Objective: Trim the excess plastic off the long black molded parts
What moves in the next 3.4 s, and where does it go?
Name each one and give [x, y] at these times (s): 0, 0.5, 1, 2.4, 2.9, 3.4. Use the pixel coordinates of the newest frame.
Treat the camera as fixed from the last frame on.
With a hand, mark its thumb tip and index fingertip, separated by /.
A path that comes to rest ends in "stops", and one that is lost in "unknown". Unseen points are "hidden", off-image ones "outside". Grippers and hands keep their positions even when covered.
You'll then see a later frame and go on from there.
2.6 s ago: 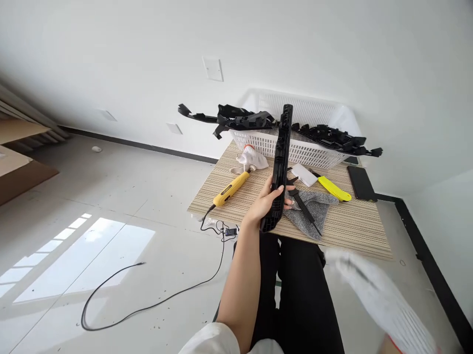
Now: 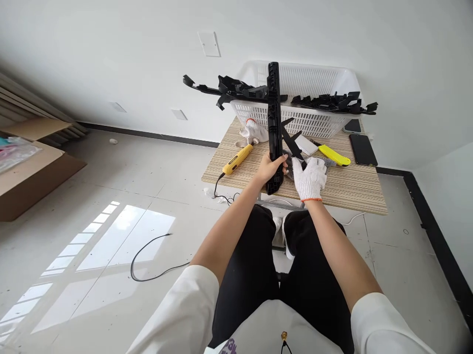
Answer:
long black molded plastic part: [274, 128] [282, 122] [273, 128] [277, 137] [281, 137] [289, 137]
black caliper: [294, 148] [301, 146] [301, 147] [294, 125] [298, 135] [305, 143]
left hand: [293, 153]/[284, 161] [293, 158]/[287, 164] [289, 157]/[282, 165] [290, 156]/[282, 165] [291, 161]/[281, 168] [292, 171]/[281, 177]
right hand: [295, 159]/[306, 162] [301, 159]/[309, 164] [303, 158]/[308, 166] [309, 137]/[309, 142] [307, 141]/[312, 151] [319, 140]/[317, 159]

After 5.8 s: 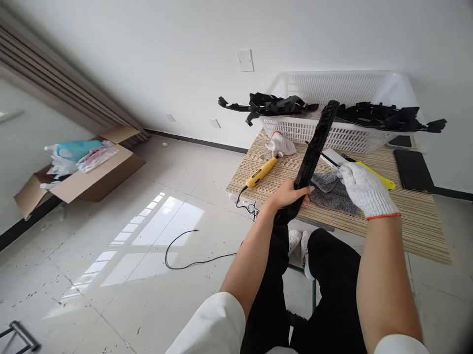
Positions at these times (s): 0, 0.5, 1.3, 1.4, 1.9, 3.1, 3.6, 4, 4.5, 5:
right hand: [343, 168]/[335, 168] [345, 167]/[341, 166] [347, 167]/[348, 172] [346, 167]/[349, 171] [338, 169]/[346, 170] [335, 167]/[341, 168] stops

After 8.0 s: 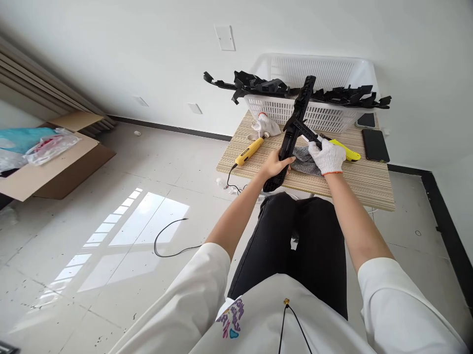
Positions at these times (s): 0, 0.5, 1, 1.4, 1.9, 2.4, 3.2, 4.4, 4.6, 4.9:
black caliper: [307, 133] [306, 133] [306, 134] [308, 136] [308, 140] [304, 147] [302, 147] [305, 145] stops
right hand: [313, 143]/[320, 149] [312, 142]/[319, 146] [312, 144]/[319, 145] [310, 144]/[321, 148] [314, 148]/[323, 151] [314, 154]/[320, 157] [311, 153]/[319, 159] [314, 153]/[321, 159] [313, 153]/[321, 161] [312, 154]/[321, 163]

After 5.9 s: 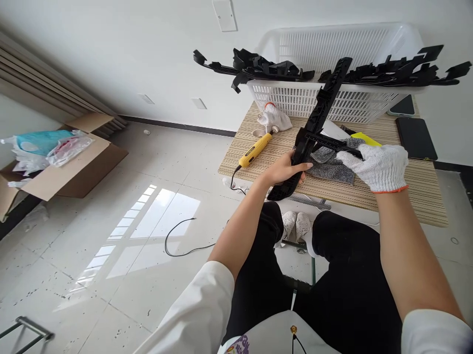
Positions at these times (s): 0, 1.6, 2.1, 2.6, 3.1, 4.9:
long black molded plastic part: [313, 128] [307, 122] [303, 113] [315, 115] [310, 112] [307, 111]
black caliper: [330, 144] [366, 131] [336, 156] [333, 164] [328, 161] [324, 167]
left hand: [314, 165]/[304, 163] [314, 145]/[316, 146] [303, 149]/[308, 146] [307, 154]/[315, 150] [308, 150]/[313, 145] [303, 150]/[316, 149]
right hand: [338, 154]/[357, 162] [392, 157]/[384, 159] [374, 156]/[376, 172] [366, 159]/[369, 167] [349, 153]/[348, 167] [348, 154]/[339, 148]

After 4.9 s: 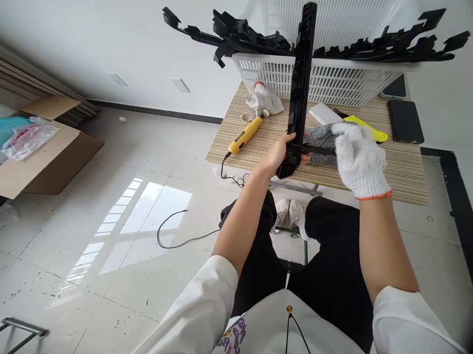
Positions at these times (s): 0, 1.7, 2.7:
long black molded plastic part: [299, 89] hidden [293, 97]
black caliper: [316, 150] [310, 142] [312, 152]
right hand: [341, 136]/[331, 131] [324, 146]/[324, 127] [326, 154]/[322, 138]

